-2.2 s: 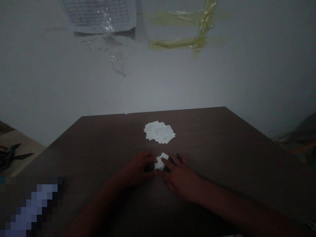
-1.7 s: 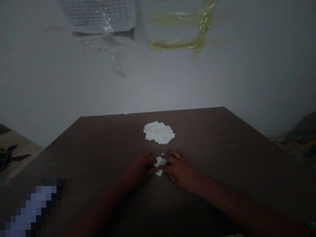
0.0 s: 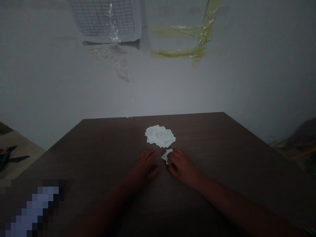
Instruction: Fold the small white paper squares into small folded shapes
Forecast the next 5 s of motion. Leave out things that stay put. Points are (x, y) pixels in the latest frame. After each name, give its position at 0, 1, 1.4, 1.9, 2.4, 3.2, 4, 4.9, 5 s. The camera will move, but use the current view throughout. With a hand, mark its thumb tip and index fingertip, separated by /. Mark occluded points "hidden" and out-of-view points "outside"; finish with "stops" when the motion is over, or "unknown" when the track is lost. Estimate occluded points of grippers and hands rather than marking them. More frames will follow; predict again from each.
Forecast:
small white paper square: (167, 157) (163, 165) (164, 165) (163, 164) (164, 165) (162, 165) (162, 164) (160, 163) (160, 163)
left hand: (155, 170)/(161, 155) (154, 178)/(161, 167) (155, 183)/(163, 169) (154, 182)/(161, 170) (154, 183)/(161, 170) (153, 173)/(160, 165) (156, 168)/(159, 170) (153, 165)/(160, 164) (152, 166)/(160, 165)
right hand: (169, 165)/(165, 164) (171, 171)/(165, 167) (169, 173)/(163, 167) (169, 174)/(164, 167) (171, 173)/(169, 169) (169, 172)/(169, 171) (166, 164)/(166, 167) (161, 180)/(155, 169) (160, 182)/(154, 169)

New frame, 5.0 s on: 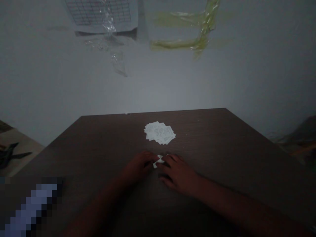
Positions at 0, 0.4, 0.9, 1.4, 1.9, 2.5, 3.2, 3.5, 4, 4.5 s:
left hand: (152, 162)/(160, 162) (151, 164)/(162, 162) (150, 165)/(160, 163) (150, 166)/(160, 163) (150, 166)/(160, 163) (155, 168)/(160, 164) (154, 168)/(162, 160) (154, 170)/(162, 164) (155, 169)/(162, 164) (156, 169)/(162, 169)
right hand: (160, 178)/(154, 166) (159, 181)/(155, 169) (158, 185)/(154, 169) (159, 187)/(153, 169) (157, 191)/(153, 169) (160, 190)/(157, 167) (165, 174)/(161, 162) (166, 173)/(162, 162) (165, 173)/(161, 163) (167, 166)/(162, 162)

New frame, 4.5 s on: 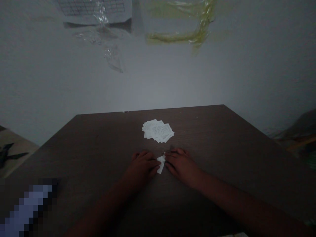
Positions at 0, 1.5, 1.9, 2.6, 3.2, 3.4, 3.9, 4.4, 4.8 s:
left hand: (155, 168)/(160, 168) (153, 175)/(161, 166) (155, 169)/(160, 167) (156, 170)/(160, 166) (155, 170)/(160, 166) (155, 170)/(160, 166) (156, 170)/(161, 165) (160, 171)/(162, 167) (154, 168)/(161, 163)
right hand: (166, 165)/(160, 161) (160, 172)/(163, 163) (166, 162)/(164, 161) (168, 157)/(169, 154) (166, 160)/(167, 157) (165, 163)/(167, 159) (166, 163)/(167, 159) (167, 164)/(166, 159) (163, 170)/(159, 162)

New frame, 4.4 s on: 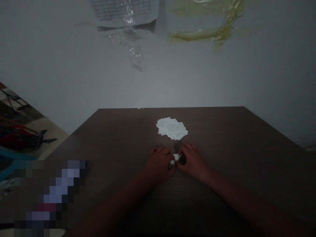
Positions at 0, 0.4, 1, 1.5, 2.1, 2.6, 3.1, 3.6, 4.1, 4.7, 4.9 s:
small white paper square: (176, 158) (175, 158) (173, 160) (171, 158) (170, 153) (172, 155) (173, 156) stops
left hand: (171, 166)/(173, 162) (166, 162)/(173, 159) (166, 163)/(172, 161) (163, 158)/(169, 162) (156, 155)/(161, 156) (164, 157)/(169, 159) (164, 158)/(168, 160) (168, 158)/(171, 162) (162, 155)/(167, 157) (167, 163)/(170, 160) (166, 161)/(170, 160)
right hand: (178, 160)/(178, 156) (174, 165)/(171, 157) (173, 163)/(171, 160) (173, 158)/(172, 161) (180, 153)/(175, 156) (175, 157)/(173, 160) (177, 156)/(173, 157) (179, 158)/(177, 159) (186, 150)/(186, 151) (174, 165)/(174, 159) (175, 161)/(175, 157)

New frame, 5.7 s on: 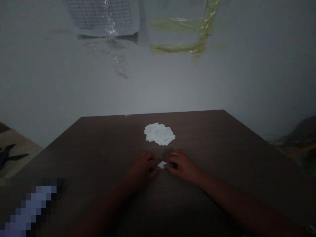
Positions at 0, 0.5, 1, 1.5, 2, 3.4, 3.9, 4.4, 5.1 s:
small white paper square: (162, 165) (161, 164) (163, 165) (163, 163) (162, 159) (161, 157) (162, 161) (161, 161) (163, 164)
left hand: (156, 167)/(158, 168) (153, 166)/(156, 168) (153, 165)/(157, 167) (152, 166)/(157, 166) (152, 161)/(157, 163) (150, 160)/(152, 163) (152, 166)/(154, 168) (150, 164)/(153, 164) (150, 166)/(163, 164)
right hand: (164, 166)/(166, 167) (164, 166)/(166, 167) (163, 166)/(163, 166) (164, 165)/(163, 165) (167, 160)/(168, 160) (168, 159)/(168, 162) (168, 159)/(167, 164) (167, 161)/(165, 162) (167, 164)/(167, 168)

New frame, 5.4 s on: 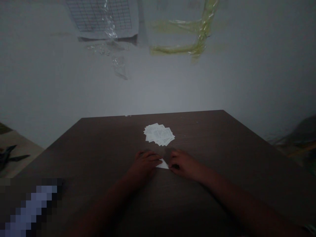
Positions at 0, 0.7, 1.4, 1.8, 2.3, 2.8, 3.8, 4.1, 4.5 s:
small white paper square: (162, 165) (162, 169) (161, 171) (162, 170) (161, 171) (164, 170) (166, 171) stops
left hand: (150, 167)/(163, 166) (151, 174)/(161, 170) (150, 179)/(162, 165) (150, 179)/(163, 167) (151, 179)/(162, 170) (160, 176)/(167, 169) (159, 175)/(166, 172) (156, 173)/(165, 173) (155, 175)/(166, 173)
right hand: (171, 168)/(169, 172) (172, 166)/(172, 169) (169, 167)/(167, 165) (169, 170)/(166, 166) (169, 167)/(168, 169) (169, 167)/(168, 168) (169, 167)/(168, 168) (172, 171)/(168, 176) (178, 175)/(175, 182)

